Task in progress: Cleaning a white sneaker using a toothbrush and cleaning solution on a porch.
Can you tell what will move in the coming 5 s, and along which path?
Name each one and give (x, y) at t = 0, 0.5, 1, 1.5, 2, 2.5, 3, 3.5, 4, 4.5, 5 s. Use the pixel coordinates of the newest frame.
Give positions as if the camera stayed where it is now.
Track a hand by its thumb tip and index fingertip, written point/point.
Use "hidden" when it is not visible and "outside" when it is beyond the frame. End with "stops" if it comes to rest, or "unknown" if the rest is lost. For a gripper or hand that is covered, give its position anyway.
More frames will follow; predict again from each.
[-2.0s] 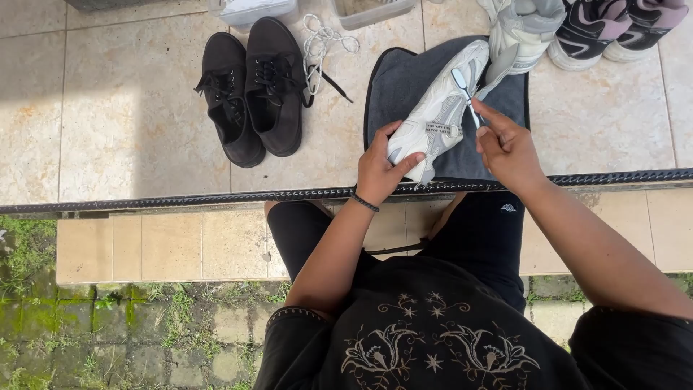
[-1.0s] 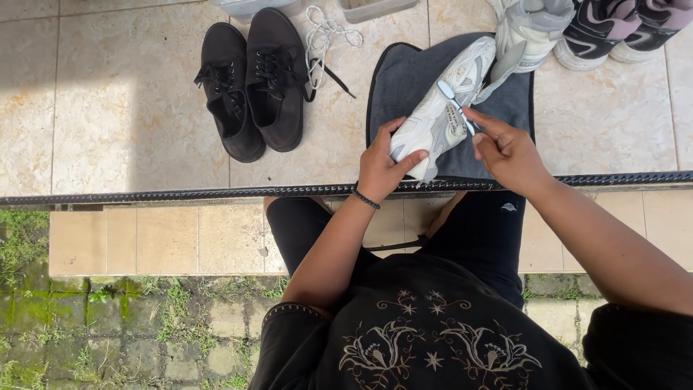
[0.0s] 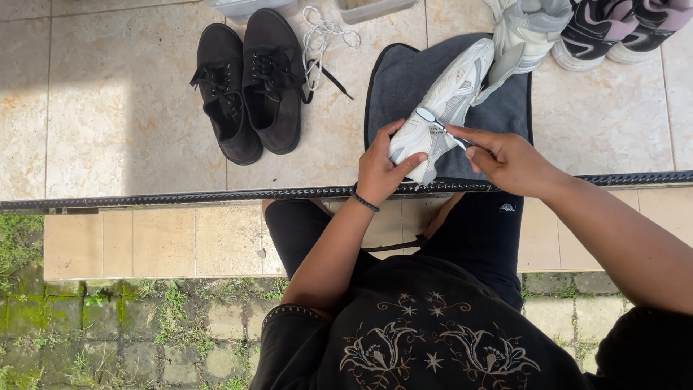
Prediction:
white and dark blue toothbrush: (455, 138) (456, 118) (483, 90) (484, 96) (459, 135) (449, 150) (448, 152) (446, 154) (520, 98) (502, 67) (508, 62)
left hand: (425, 155)/(401, 123) (425, 157)/(402, 125) (423, 158)/(403, 123) (425, 157)/(402, 124) (424, 157)/(401, 124) (424, 157)/(401, 124) (425, 158)/(400, 125) (424, 156)/(399, 124) (422, 156)/(401, 121) (445, 148)/(414, 99) (444, 147)/(413, 100)
right hand: (475, 149)/(452, 127) (477, 132)/(455, 112) (500, 108)/(482, 81) (501, 117)/(483, 90) (477, 149)/(458, 128) (466, 163)/(448, 141) (465, 163)/(446, 142) (463, 161)/(443, 143) (523, 110)/(519, 84) (515, 87)/(501, 56) (515, 76)/(508, 53)

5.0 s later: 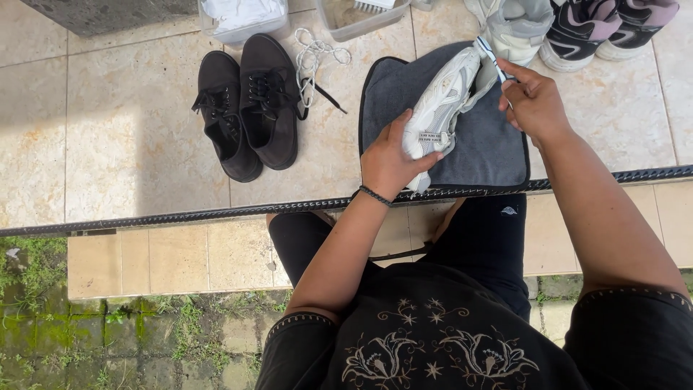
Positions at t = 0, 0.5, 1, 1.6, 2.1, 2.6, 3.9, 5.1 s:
white and dark blue toothbrush: (499, 70) (496, 71) (501, 70) (480, 83) (491, 81) (483, 83) (477, 80) (476, 89)
left hand: (440, 156)/(408, 112) (440, 155)/(407, 112) (438, 157)/(407, 114) (439, 156)/(407, 114) (439, 156)/(407, 115) (439, 155)/(407, 114) (428, 140)/(400, 103) (434, 147)/(400, 104)
right hand: (507, 83)/(498, 61) (505, 84)/(490, 61) (515, 84)/(493, 59) (498, 98)/(475, 73) (503, 95)/(486, 70) (494, 105)/(483, 72) (482, 88)/(481, 63) (483, 98)/(481, 73)

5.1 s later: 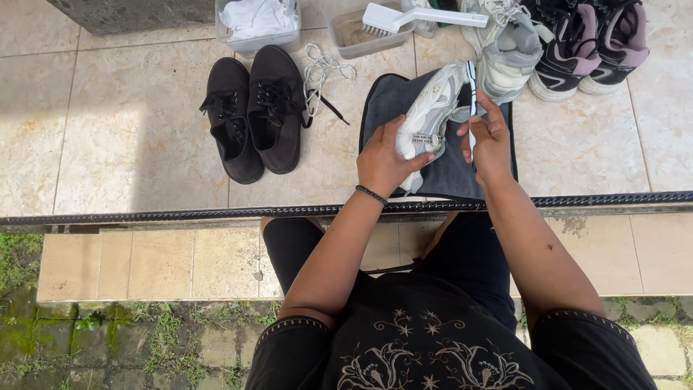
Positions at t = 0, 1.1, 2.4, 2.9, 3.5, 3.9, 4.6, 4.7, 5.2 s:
white and grey unlaced sneaker: (430, 117) (423, 131) stops
white and dark blue toothbrush: (472, 108) (447, 126) (415, 172) (436, 145) (419, 170) (413, 180) (414, 179) (418, 176) (429, 163)
left hand: (432, 158)/(402, 117) (413, 162)/(381, 135) (414, 166)/(377, 133) (417, 171)/(378, 133) (415, 173)/(378, 133) (411, 179)/(375, 138) stops
right hand: (478, 116)/(477, 94) (465, 138)/(446, 119) (429, 181)/(408, 164) (451, 156)/(434, 138) (432, 180)/(415, 163) (425, 184)/(408, 166) (424, 192)/(412, 172) (428, 186)/(417, 167) (437, 176)/(429, 154)

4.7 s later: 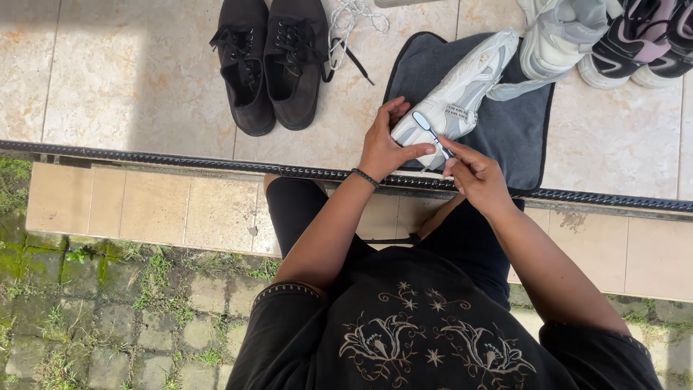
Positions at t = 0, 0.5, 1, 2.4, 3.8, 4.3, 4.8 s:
white and dark blue toothbrush: (443, 148) (457, 137) (437, 151) (459, 134) (460, 133) (450, 137) (491, 102)
right hand: (451, 161)/(443, 139) (463, 152)/(459, 126) (443, 167)/(437, 144) (466, 148)/(461, 125) (466, 147)/(462, 123) (457, 151)/(451, 129) (498, 117)/(492, 93)

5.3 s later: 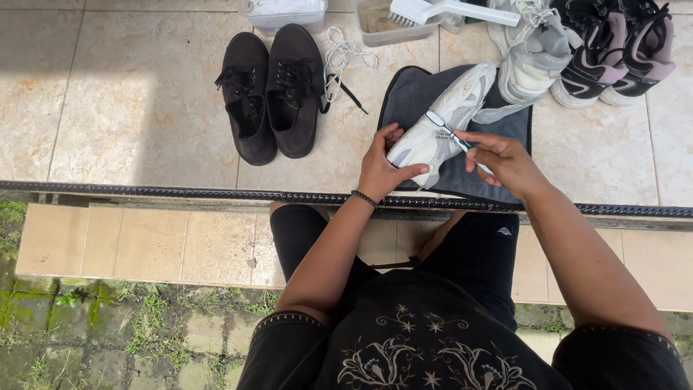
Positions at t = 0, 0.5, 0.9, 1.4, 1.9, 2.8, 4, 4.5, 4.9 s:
white and dark blue toothbrush: (461, 143) (465, 144) (490, 110) (464, 137) (455, 152) (468, 138) (432, 169) (417, 180) (432, 172)
left hand: (428, 172)/(395, 127) (428, 170)/(395, 126) (428, 169)/(395, 125) (428, 170)/(395, 126) (426, 171)/(396, 128) (426, 171)/(396, 131) (373, 137)/(385, 122) stops
right hand: (471, 153)/(458, 135) (476, 155)/(463, 135) (498, 119)/(489, 99) (474, 149)/(462, 131) (465, 163)/(452, 144) (476, 153)/(469, 130) (434, 186)/(435, 161) (423, 197)/(421, 173) (434, 188)/(435, 163)

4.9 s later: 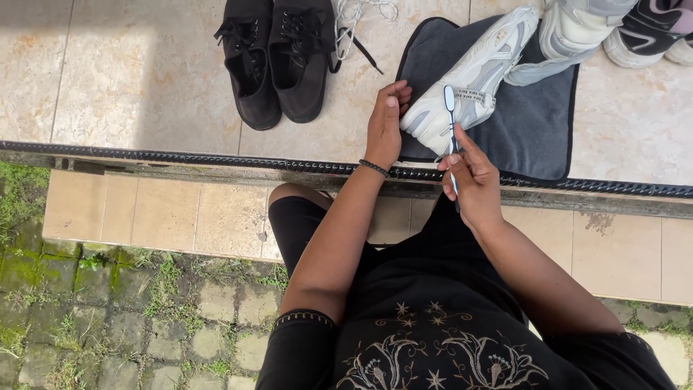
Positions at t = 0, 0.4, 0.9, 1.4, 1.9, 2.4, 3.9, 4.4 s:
white and dark blue toothbrush: (453, 141) (444, 153) (428, 167) (449, 150) (441, 152) (424, 165) (426, 171) (446, 154)
right hand: (453, 159)/(457, 130) (446, 170)/(446, 143) (432, 184)/(430, 157) (451, 168)/(453, 140) (444, 168)/(443, 142) (431, 177)/(424, 154) (432, 183)/(424, 159) (452, 168)/(446, 143)

